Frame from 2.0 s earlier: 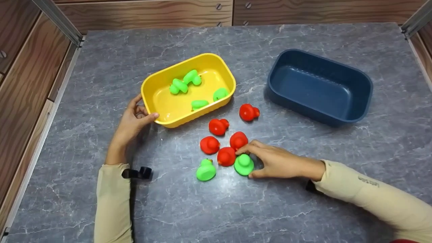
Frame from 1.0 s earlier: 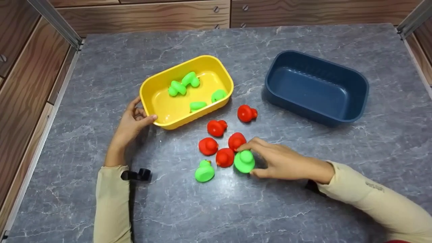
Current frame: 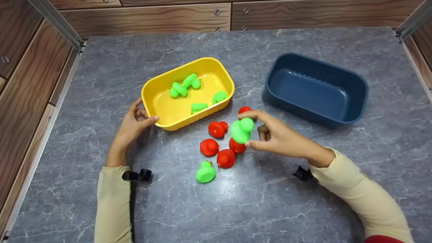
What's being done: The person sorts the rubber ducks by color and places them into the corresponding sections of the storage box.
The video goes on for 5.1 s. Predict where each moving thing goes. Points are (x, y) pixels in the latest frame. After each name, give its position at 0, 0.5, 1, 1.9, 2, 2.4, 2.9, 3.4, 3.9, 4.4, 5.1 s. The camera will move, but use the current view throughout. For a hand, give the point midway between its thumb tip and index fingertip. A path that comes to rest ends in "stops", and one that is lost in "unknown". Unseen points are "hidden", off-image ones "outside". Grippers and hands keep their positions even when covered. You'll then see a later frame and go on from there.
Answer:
green rubber duck: (242, 130) (239, 98) (226, 77) (216, 68) (216, 68) (216, 67) (198, 97) stops
right hand: (248, 134) (245, 103) (232, 83) (222, 73) (222, 72) (222, 72) (225, 83) (227, 122) (221, 146) (212, 165) (211, 174)

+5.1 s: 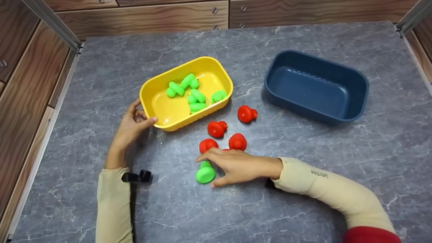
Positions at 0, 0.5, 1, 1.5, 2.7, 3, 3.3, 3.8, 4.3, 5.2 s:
green rubber duck: (205, 173) (206, 174) (206, 176) (206, 164) (216, 98) (215, 81) (213, 74) (211, 71) (211, 68) (213, 82)
left hand: (158, 112) (158, 112) (158, 112) (158, 112) (158, 112) (158, 113) (158, 112) (158, 112) (157, 112) (151, 107)
right hand: (211, 175) (210, 176) (212, 177) (213, 165) (224, 100) (224, 84) (221, 78) (218, 75) (218, 71) (248, 75)

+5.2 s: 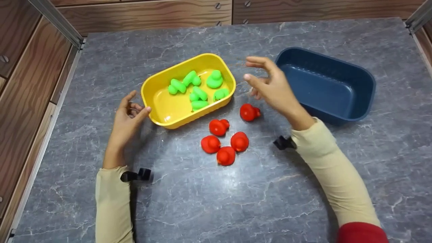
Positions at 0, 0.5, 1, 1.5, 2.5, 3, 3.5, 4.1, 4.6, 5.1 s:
left hand: (153, 104) (169, 109) (196, 127) (217, 140) (232, 156) (233, 157) (233, 159) (230, 161) (229, 160) (232, 156)
right hand: (251, 72) (290, 71) (326, 71) (351, 70) (361, 77) (369, 81) (360, 88) unknown

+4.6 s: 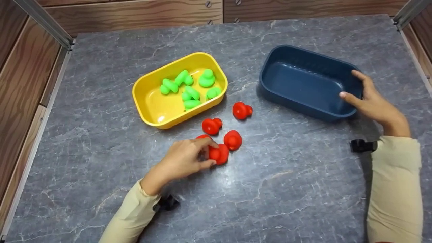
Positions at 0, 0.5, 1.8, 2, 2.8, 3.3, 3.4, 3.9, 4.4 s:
red rubber duck: (219, 154) (220, 151) (263, 99) (268, 91) (288, 75) (281, 88) stops
left hand: (222, 158) (225, 155) (265, 105) (271, 97) (292, 81) (291, 82) (289, 85) (266, 105) (248, 126)

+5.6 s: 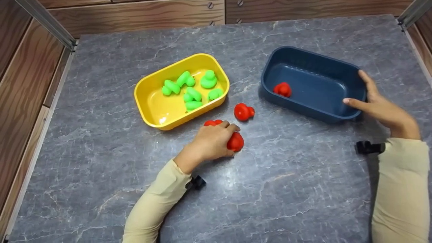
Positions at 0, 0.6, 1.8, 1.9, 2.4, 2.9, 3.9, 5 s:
red rubber duck: (235, 142) (235, 143) (245, 138) (246, 137) (248, 133) (263, 120) (298, 94) (309, 90)
left hand: (242, 145) (240, 145) (249, 140) (250, 139) (252, 135) (266, 123) (301, 99) (312, 94)

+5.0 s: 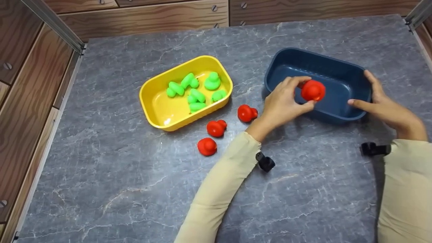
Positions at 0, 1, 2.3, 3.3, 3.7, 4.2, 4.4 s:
red rubber duck: (313, 91) (339, 86) stops
red rubber duck: (247, 113) (247, 113) (247, 113) (247, 113) (248, 115) (250, 110) (254, 107)
left hand: (316, 95) (309, 86) (271, 102) (260, 114) (256, 117) (258, 111) (261, 108)

